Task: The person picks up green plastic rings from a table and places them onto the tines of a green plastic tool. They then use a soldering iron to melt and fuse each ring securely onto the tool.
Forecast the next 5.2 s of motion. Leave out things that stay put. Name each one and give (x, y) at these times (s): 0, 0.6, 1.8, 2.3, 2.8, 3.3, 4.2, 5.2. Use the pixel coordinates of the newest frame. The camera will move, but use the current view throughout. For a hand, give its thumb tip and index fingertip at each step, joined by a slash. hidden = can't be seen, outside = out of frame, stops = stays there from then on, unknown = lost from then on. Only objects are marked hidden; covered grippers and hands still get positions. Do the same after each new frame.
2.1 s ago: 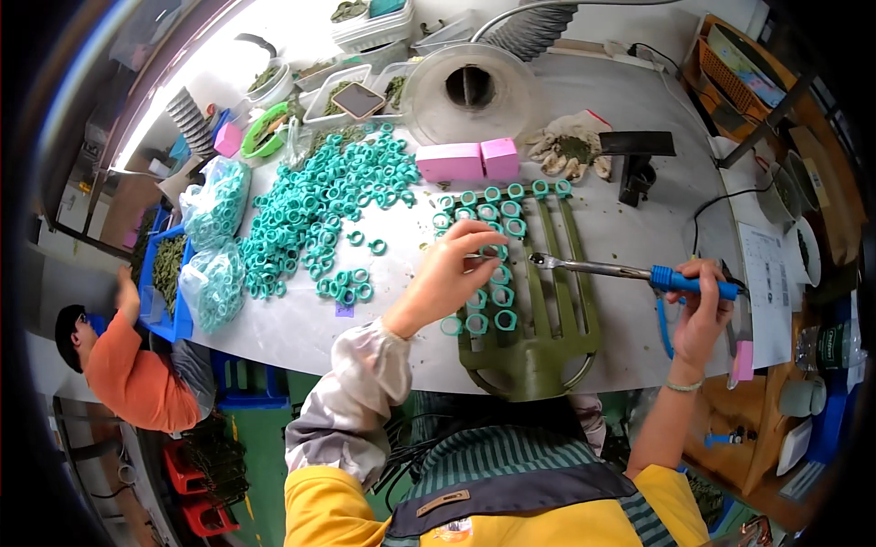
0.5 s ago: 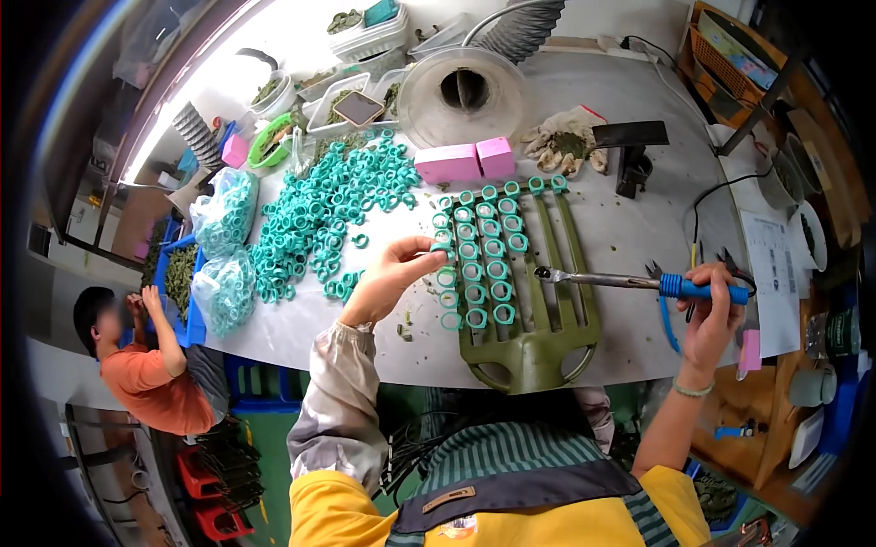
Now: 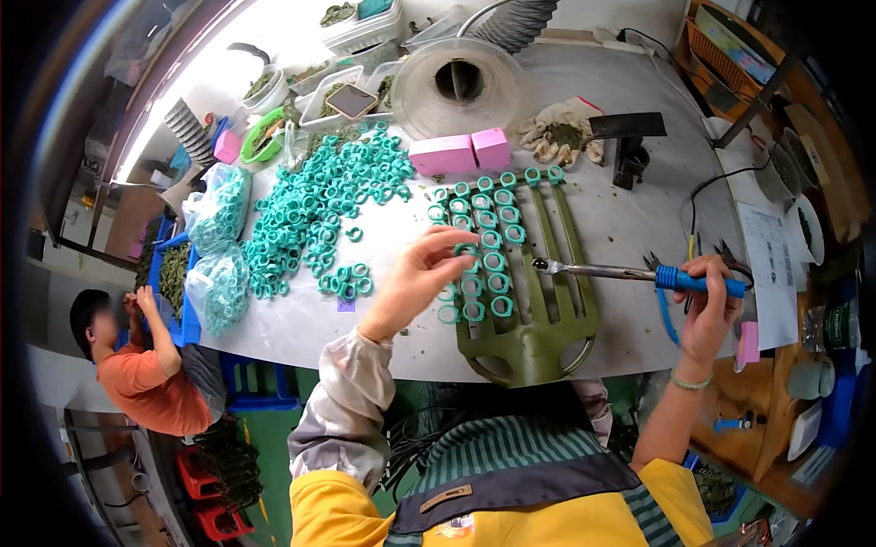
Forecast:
blue-handled soldering iron: (645, 275) (644, 278) (650, 288) (653, 293) (640, 290) (657, 300) (651, 309) (670, 288)
teal plastic ring: (467, 252) (519, 258) stops
teal plastic ring: hidden hidden (358, 292) (387, 284) (527, 278) stops
left hand: (470, 263)/(478, 244) (518, 269)/(528, 248) (368, 299)/(363, 285) (399, 294)/(399, 273) (521, 291)/(533, 269) (484, 264)/(484, 248) (523, 317)/(535, 293) (336, 247)/(338, 245)
right hand: (713, 267)/(695, 273) (706, 270)/(689, 279) (727, 279)/(710, 285) (726, 283)/(709, 292) (704, 280)/(687, 288) (728, 289)/(712, 298) (720, 292)/(703, 304) (743, 280)/(728, 286)

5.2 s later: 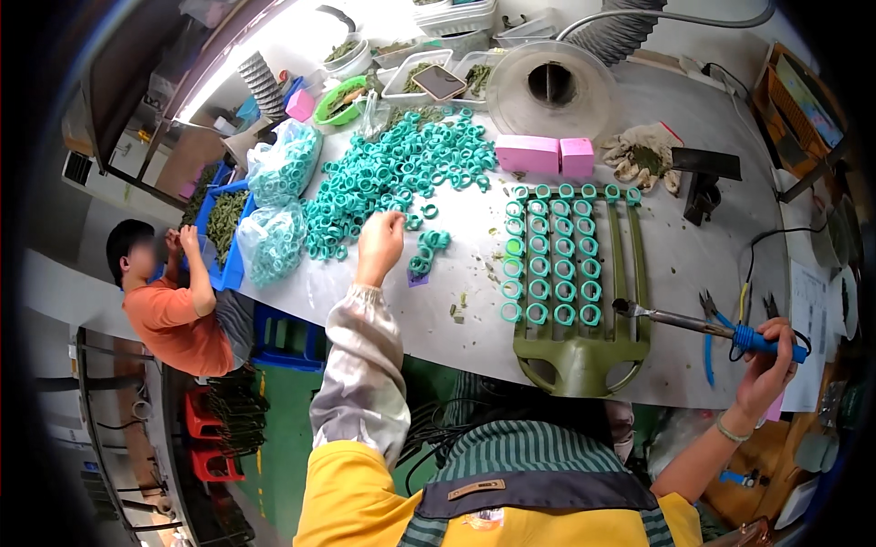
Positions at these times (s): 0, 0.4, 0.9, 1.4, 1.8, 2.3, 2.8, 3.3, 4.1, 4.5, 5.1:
blue-handled soldering iron: (719, 330) (723, 323) (719, 281) (694, 249) (714, 278) (712, 285) (717, 292) (701, 270) (714, 299) (714, 299) (700, 284)
teal plastic ring: hidden (385, 212) (567, 207) (613, 211) stops
teal plastic ring: hidden hidden hidden hidden hidden (429, 227) (451, 209) (612, 229) stops
teal plastic ring: hidden hidden hidden hidden hidden hidden hidden hidden (437, 231) (463, 218) (612, 251)
left hand: (400, 224)/(403, 222) (393, 221)/(392, 217) (561, 222)/(570, 201) (602, 217)/(614, 205) (561, 190)/(562, 178) (430, 227)/(422, 228) (453, 214)/(460, 200) (607, 234)/(617, 218) (446, 232)/(437, 225) (473, 228)/(475, 212) (608, 257)/(620, 243)
right hand: (784, 337)/(770, 339) (790, 330)/(775, 336) (776, 295)/(759, 294) (742, 261)/(725, 260) (772, 289)/(755, 290) (774, 297)/(758, 300) (778, 303)/(761, 303) (752, 280)/(736, 281) (776, 308)/(761, 310) (778, 310)/(761, 313) (754, 295)/(736, 296)

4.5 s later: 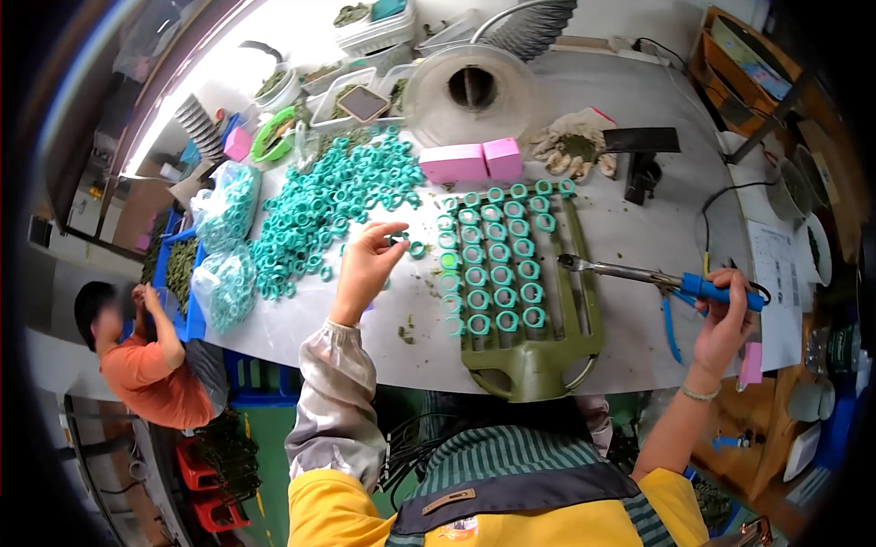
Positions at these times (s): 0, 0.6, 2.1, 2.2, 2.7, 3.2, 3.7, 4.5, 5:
blue-handled soldering iron: (668, 279) (649, 266) (655, 287) (660, 292) (678, 306) (679, 310) (663, 307) (686, 317) (687, 329)
teal plastic ring: (400, 238) (554, 247) stops
teal plastic ring: hidden hidden hidden hidden (384, 276) (514, 278) (554, 289) stops
teal plastic ring: hidden hidden hidden hidden hidden hidden hidden (339, 283) (522, 313)
left hand: (411, 246)/(411, 229) (550, 254)/(561, 238) (553, 275)/(563, 257) (552, 276)/(562, 257) (379, 284)/(386, 266) (514, 292)/(526, 269) (550, 299)/(566, 279) (351, 285)/(351, 276) (525, 324)/(537, 300)
right hand: (739, 279)/(721, 285) (710, 268)/(691, 272) (718, 286)/(700, 291) (724, 288)/(707, 294) (750, 304)/(733, 310) (748, 305)/(732, 315) (730, 302)/(713, 309) (758, 312)/(742, 321) (756, 323)/(739, 333)

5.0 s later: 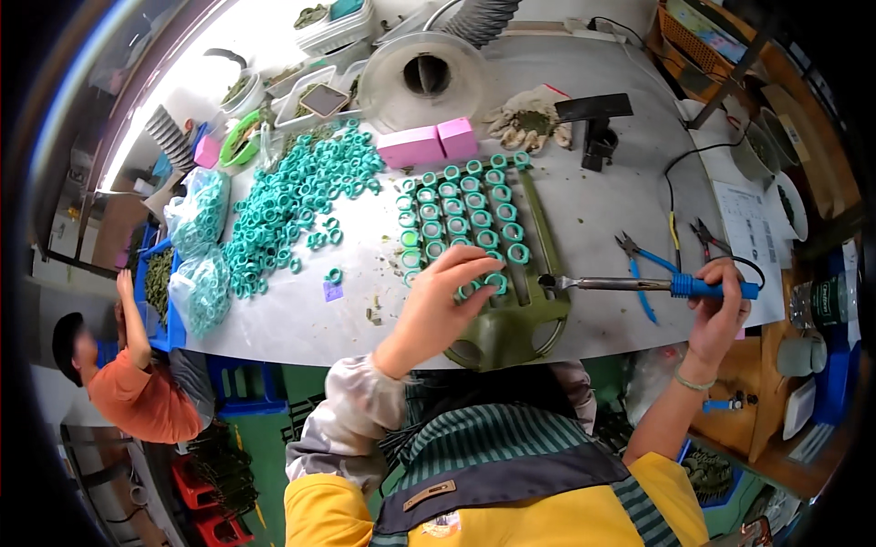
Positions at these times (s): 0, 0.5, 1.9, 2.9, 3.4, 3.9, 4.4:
blue-handled soldering iron: (656, 284) (645, 284) (616, 193) (660, 227) (662, 229) (653, 227) (627, 215)
teal plastic ring: (482, 280) (522, 279) stops
teal plastic ring: hidden hidden hidden (305, 219) (315, 215) (445, 191) (532, 194)
left hand: (486, 292)/(496, 266) (519, 291)/(531, 268) (517, 185)/(526, 171) (308, 232)/(310, 228) (315, 219)/(319, 211) (438, 205)/(443, 188) (525, 204)/(536, 186)
right hand: (728, 272)/(712, 284) (718, 266)/(701, 281) (670, 193)/(652, 197) (733, 232)/(716, 234) (734, 234)/(719, 237) (721, 227)/(702, 230) (685, 212)/(667, 216)

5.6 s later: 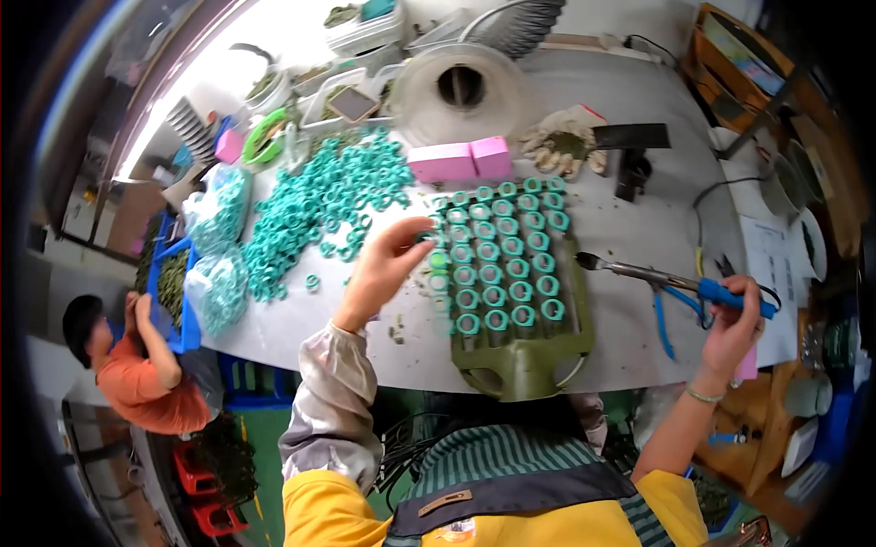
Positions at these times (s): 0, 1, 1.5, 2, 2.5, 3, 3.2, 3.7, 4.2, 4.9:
blue-handled soldering iron: (684, 283) (685, 293) (690, 295) (672, 288) (692, 305) (690, 302) (693, 304) (695, 312) (679, 310) (696, 319)
teal plastic ring: (431, 234) (566, 241) stops
teal plastic ring: hidden hidden (415, 243) (573, 264) stops
teal plastic ring: hidden hidden hidden hidden hidden hidden (324, 246) (388, 235) (579, 285) (582, 284)
teal plastic ring: (312, 283) (312, 283) (312, 283) (312, 283) (312, 283) (319, 274) (336, 273) stops
left hand: (428, 246)/(428, 234) (403, 238)/(401, 225) (420, 254)/(416, 241) (567, 271)/(581, 253) (492, 239)/(497, 222) (330, 272)/(317, 267) (332, 254)/(324, 240) (392, 246)/(393, 228) (574, 294)/(581, 276) (454, 235)/(450, 222)
right hand: (753, 288)/(737, 292) (753, 294)/(738, 297) (757, 297)/(741, 304) (733, 288)/(715, 292) (759, 310)/(745, 311) (761, 303)/(746, 310) (763, 304)/(748, 311) (764, 314)/(747, 319) (744, 308)/(726, 315) (765, 319)/(749, 326)

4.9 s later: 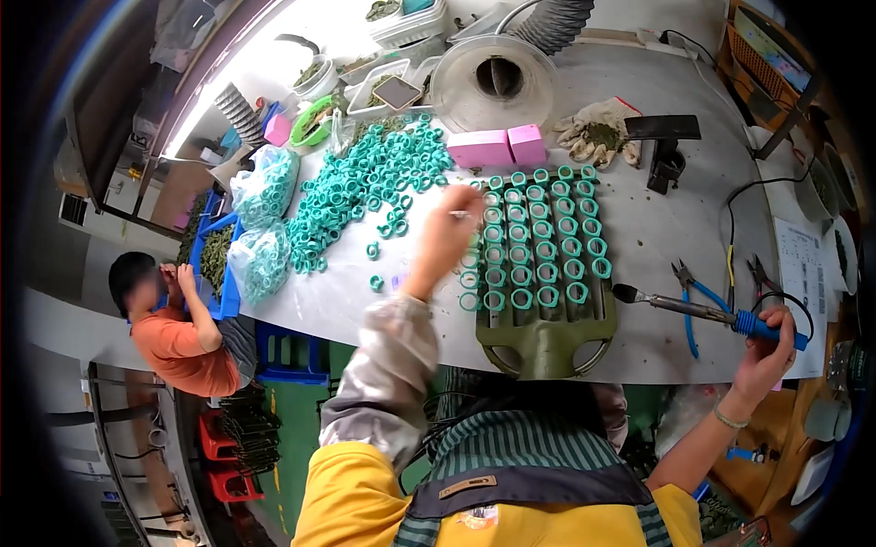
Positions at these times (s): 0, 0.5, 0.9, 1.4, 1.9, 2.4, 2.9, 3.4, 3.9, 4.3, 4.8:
blue-handled soldering iron: (719, 315) (718, 320) (707, 320) (718, 323) (735, 315) (745, 306) (752, 295) (752, 286) (728, 272) (710, 262) (647, 243)
olive green slotted plastic tool: (542, 272) (542, 272) (542, 272) (542, 272) (537, 269) (475, 281) (537, 271) stops
teal plastic ring: (372, 250) (420, 228) (596, 294) (593, 293) (595, 288) hidden hidden hidden hidden hidden hidden
teal plastic ring: (376, 283) (376, 283) (376, 283) (376, 283) (376, 283) (376, 283) (376, 283) (376, 283) (378, 217) (409, 245) (409, 245)
left hand: (481, 218)/(478, 205) (425, 245)/(423, 223) (588, 306)/(604, 284) (588, 308)/(604, 287) (482, 357)/(487, 328) (422, 390)/(446, 303) (601, 363)/(596, 318) (595, 333)/(586, 302) (392, 216)/(381, 212) (427, 183)/(418, 165) (443, 201)/(436, 207)
right hand: (789, 319)/(772, 325) (788, 325)/(771, 332) (776, 316)/(758, 327) (786, 322)/(767, 332) (802, 326)/(784, 330) (808, 328)/(792, 329) (809, 326)/(795, 321) (808, 324)/(796, 312) (797, 303)/(782, 294) (787, 286)/(769, 282) (732, 251)/(710, 253)

